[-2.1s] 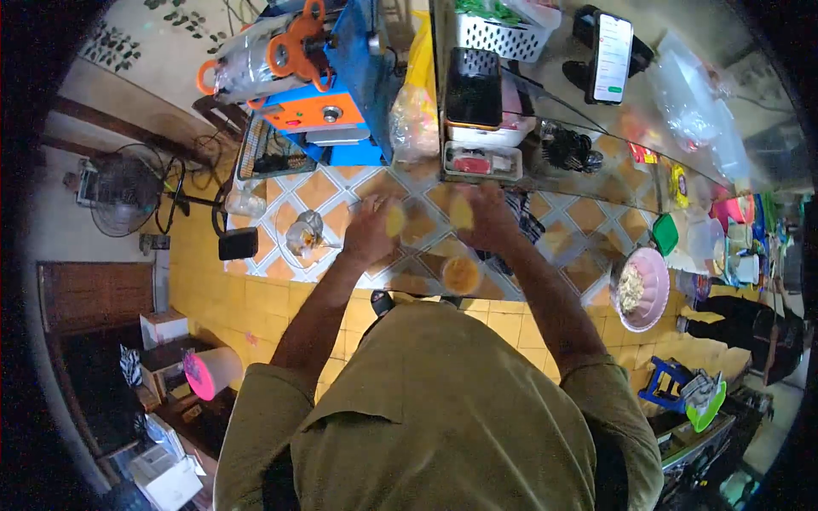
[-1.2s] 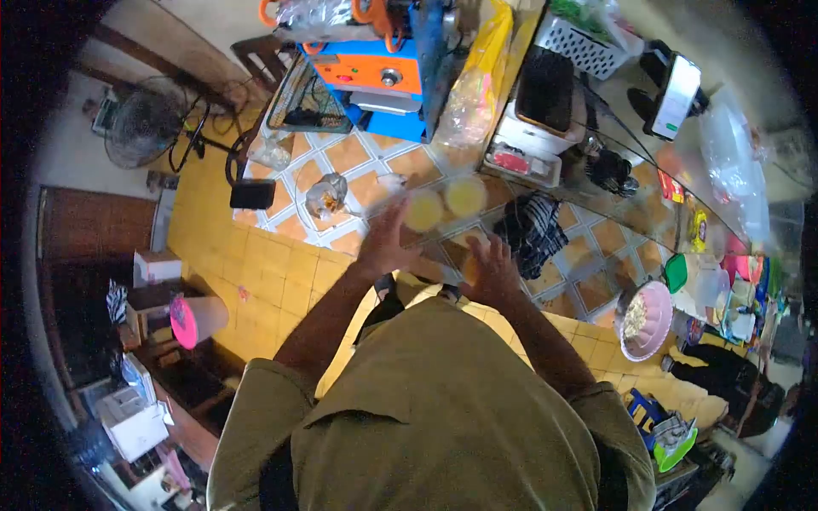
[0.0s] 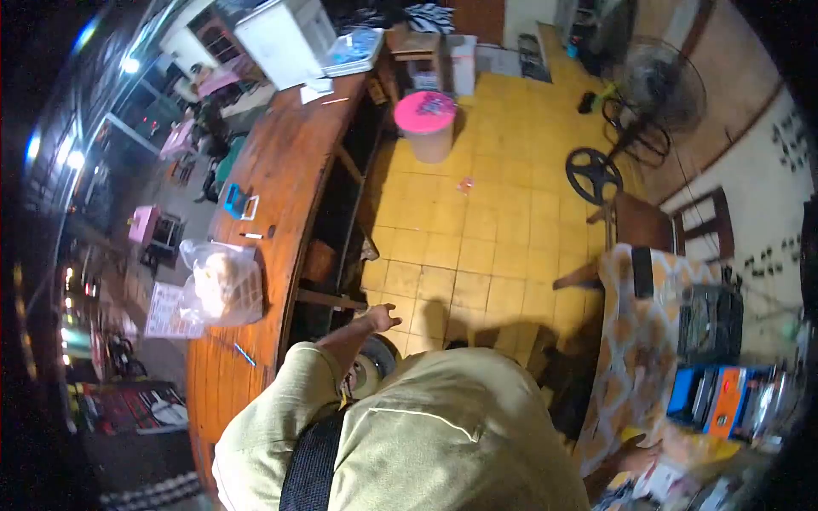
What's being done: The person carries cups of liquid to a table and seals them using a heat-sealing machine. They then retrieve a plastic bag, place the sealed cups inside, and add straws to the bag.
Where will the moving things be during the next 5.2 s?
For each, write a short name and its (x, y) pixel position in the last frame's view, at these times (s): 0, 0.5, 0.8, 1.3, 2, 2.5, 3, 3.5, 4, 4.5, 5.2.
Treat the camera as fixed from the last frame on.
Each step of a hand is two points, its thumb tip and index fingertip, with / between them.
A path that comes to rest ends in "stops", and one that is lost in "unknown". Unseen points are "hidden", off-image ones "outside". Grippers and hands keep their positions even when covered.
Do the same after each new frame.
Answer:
clear plastic bag: hidden hidden hidden hidden (338, 12) (343, 18) (335, 44) (332, 156) (473, 302) (593, 387) (636, 409)
left hand: (402, 320)/(391, 304) (295, 63)/(286, 43) outside outside (330, 25)/(327, 29) (303, 29)/(314, 28) (318, 48)/(324, 55) (334, 168)/(335, 178) (532, 276)/(536, 285) (645, 359)/(645, 361) (641, 385)/(648, 382)
right hand: (650, 430)/(665, 435) (619, 31)/outside outside outside outside/(335, 3) (353, 5)/(353, 10) (328, 38)/(328, 45) (304, 131)/(291, 128) (410, 333)/(410, 335) (552, 424)/(559, 438) (621, 434)/(628, 428)

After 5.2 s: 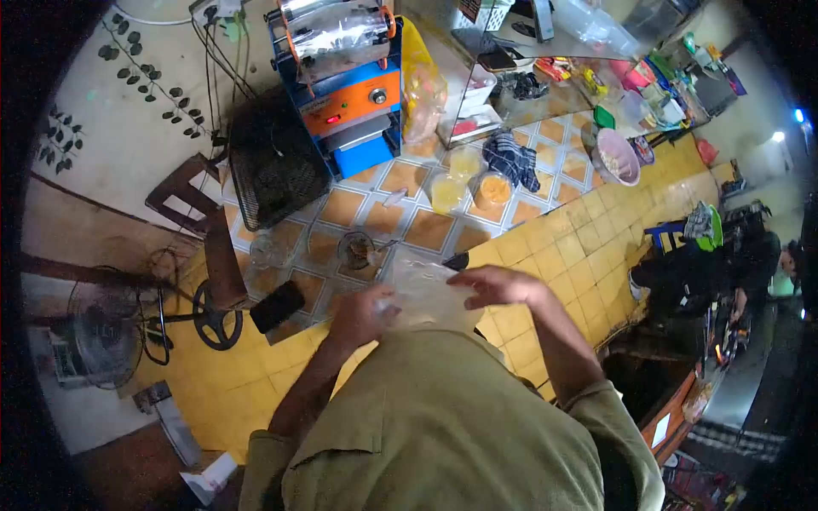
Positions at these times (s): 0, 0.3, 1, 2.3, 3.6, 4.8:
cup of yellow drink: (446, 193) (446, 193) (446, 193) (446, 193) (446, 193) (419, 225)
cup of orange drink: (493, 192) (489, 197) (507, 217) hidden hidden hidden
clear plastic bag: (427, 294) (437, 258) (460, 255) (440, 239) (435, 244) (449, 241)
left hand: (399, 308)/(388, 291) (386, 257)/(379, 242) (423, 246)/(414, 246) (443, 279)/(434, 267) (416, 244)/(406, 228) (412, 231)/(393, 213)
right hand: (466, 306)/(451, 282) (485, 201)/(487, 171) (529, 217)/(517, 175) (469, 239)/(455, 218) (449, 241)/(435, 222) (437, 237)/(406, 200)

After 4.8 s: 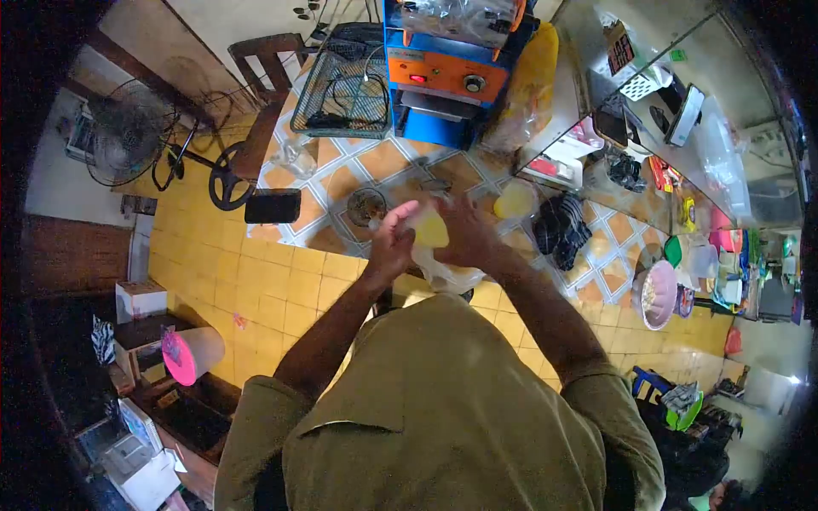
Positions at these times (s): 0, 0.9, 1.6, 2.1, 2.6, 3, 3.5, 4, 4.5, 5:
cup of yellow drink: (431, 227) (432, 223) (432, 223) (432, 223) (432, 223) (432, 223) (445, 217) (440, 221) (442, 200) (451, 198)
cup of yellow drink: (515, 199) (509, 204) (422, 254) (429, 266) (419, 263) (428, 263) (447, 246) stops
cup of orange drink: hidden (462, 256) hidden hidden hidden hidden (483, 235) (472, 248) (485, 215) (485, 220)
clear plastic bag: (444, 262) (445, 242) (441, 233) (424, 239) (436, 233) (442, 233) (462, 231) (454, 241) (459, 215) (467, 214)
left hand: (417, 229)/(414, 201) (407, 232)/(396, 205) (404, 253)/(396, 226) (406, 250)/(402, 231) (398, 248)/(394, 228) (424, 260)/(407, 222) (458, 255)/(421, 217) (449, 233)/(428, 193) (450, 227)/(433, 180) (457, 219)/(434, 179)
right hand: (438, 250)/(433, 197) (509, 217)/(514, 182) (433, 270)/(417, 226) (440, 278)/(426, 234) (424, 277)/(410, 241) (438, 283)/(438, 242) (500, 255)/(499, 246) (480, 244)/(483, 229) (489, 208)/(494, 200) (505, 198)/(508, 202)

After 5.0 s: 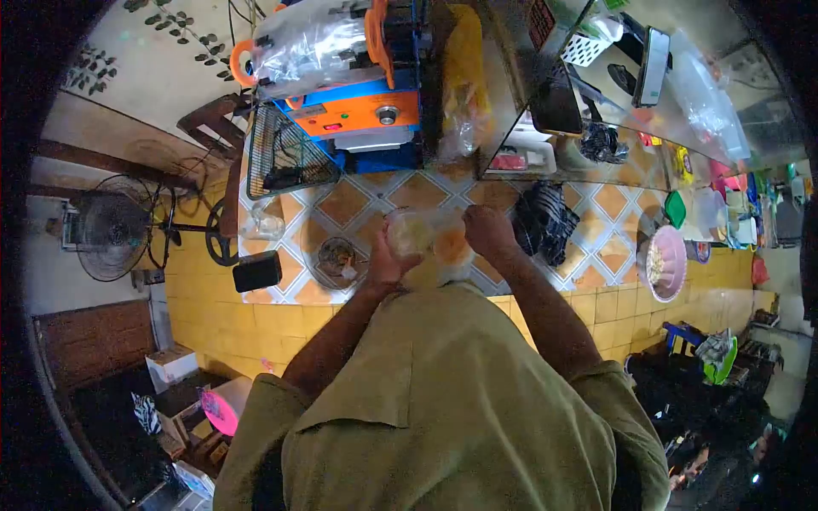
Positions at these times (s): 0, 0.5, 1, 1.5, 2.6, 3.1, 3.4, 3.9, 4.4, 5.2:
clear plastic bag: (431, 244) (431, 242) (428, 239) (428, 235) (437, 224) (431, 223) (431, 224) stops
left hand: (421, 252)/(390, 215) (393, 235)/(386, 231) (381, 239)/(376, 232) (385, 233)/(385, 217) (383, 255)/(380, 228) (377, 259)/(372, 236) (376, 257)/(371, 234) (374, 255)/(372, 233) (372, 245)/(370, 225) (375, 242)/(374, 222)
right hand: (465, 218)/(471, 219) (477, 236)/(481, 221) (484, 222)/(485, 222) (474, 246)/(455, 226) (432, 243)/(432, 240) (418, 247)/(418, 237) (407, 263)/(396, 235) (399, 258)/(403, 227) (399, 258)/(402, 218) (429, 229)/(428, 219)

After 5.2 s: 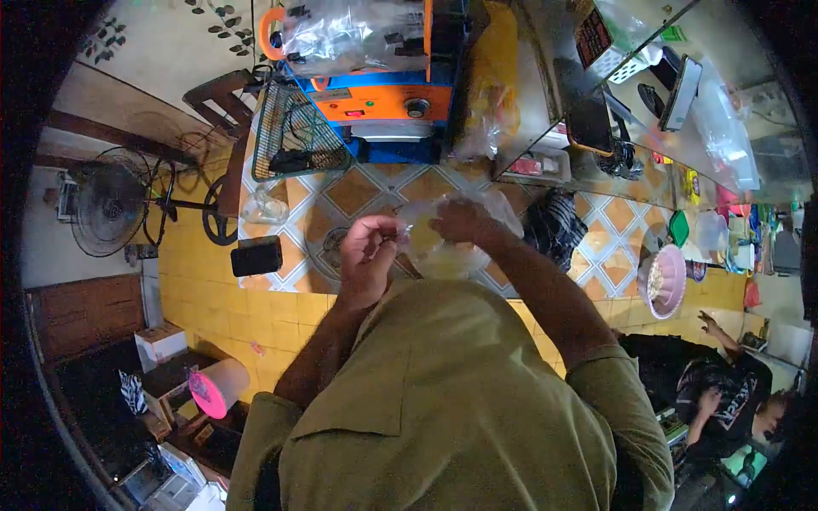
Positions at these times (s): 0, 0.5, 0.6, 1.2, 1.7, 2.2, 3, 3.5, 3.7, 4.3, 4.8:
cup of yellow drink: (426, 230) (426, 230) (426, 230) (426, 230) (426, 230) (426, 230) (426, 230) (426, 230) (426, 230) (436, 240) (435, 243)
clear plastic bag: (455, 233) (455, 238) (456, 240) (461, 247) (468, 248) (457, 240) (465, 251) (473, 258) (461, 257) (459, 246) (461, 247)
left hand: (393, 240)/(393, 220) (394, 242)/(392, 224) (398, 239)/(395, 222) (404, 235)/(415, 218) (418, 224)/(422, 207) (412, 236)/(398, 210) (400, 219)/(404, 217) (406, 247)/(406, 239) (388, 249)/(389, 241) (429, 256)/(422, 234) (419, 254)/(413, 225)
right hand: (441, 227)/(440, 217) (464, 245)/(451, 220) (472, 253)/(458, 227) (501, 289)/(499, 280) (509, 287)/(506, 279) (476, 238)/(468, 217) (521, 277)/(528, 276) (531, 215)/(537, 192) (509, 256)/(513, 233) (494, 240)/(491, 229) (483, 274)/(492, 248)

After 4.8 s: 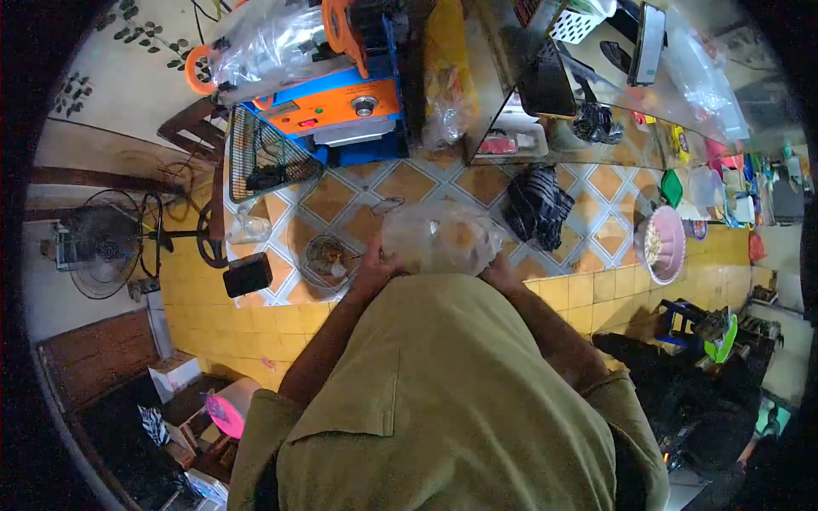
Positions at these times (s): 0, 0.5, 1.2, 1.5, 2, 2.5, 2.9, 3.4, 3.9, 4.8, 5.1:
cup of orange drink: (468, 236) (463, 226) (458, 221) (458, 221) (459, 225) (461, 229) (462, 233) (456, 226) stops
clear plastic bag: (440, 238) (435, 232) (440, 224) (442, 222) (437, 225) (435, 231) (435, 235) (433, 223) (443, 228) (435, 245) (434, 246)
left hand: (397, 251)/(388, 222) (405, 248)/(392, 220) (411, 250)/(396, 219) (414, 246)/(391, 216) (422, 250)/(391, 221) (423, 247)/(386, 218) (424, 248)/(393, 224) (427, 244)/(396, 215) (431, 238)/(399, 203) (375, 232)/(366, 220) (382, 226)/(378, 209)
right hand: (466, 262)/(473, 234) (459, 268)/(480, 236) (453, 271)/(456, 263) (456, 261)/(459, 265) (471, 203)/(470, 194) (443, 232)/(446, 218) (467, 249)/(460, 216) (452, 242)/(442, 196) (476, 257)/(472, 231) (454, 123)/(446, 104) (444, 98)/(446, 94)

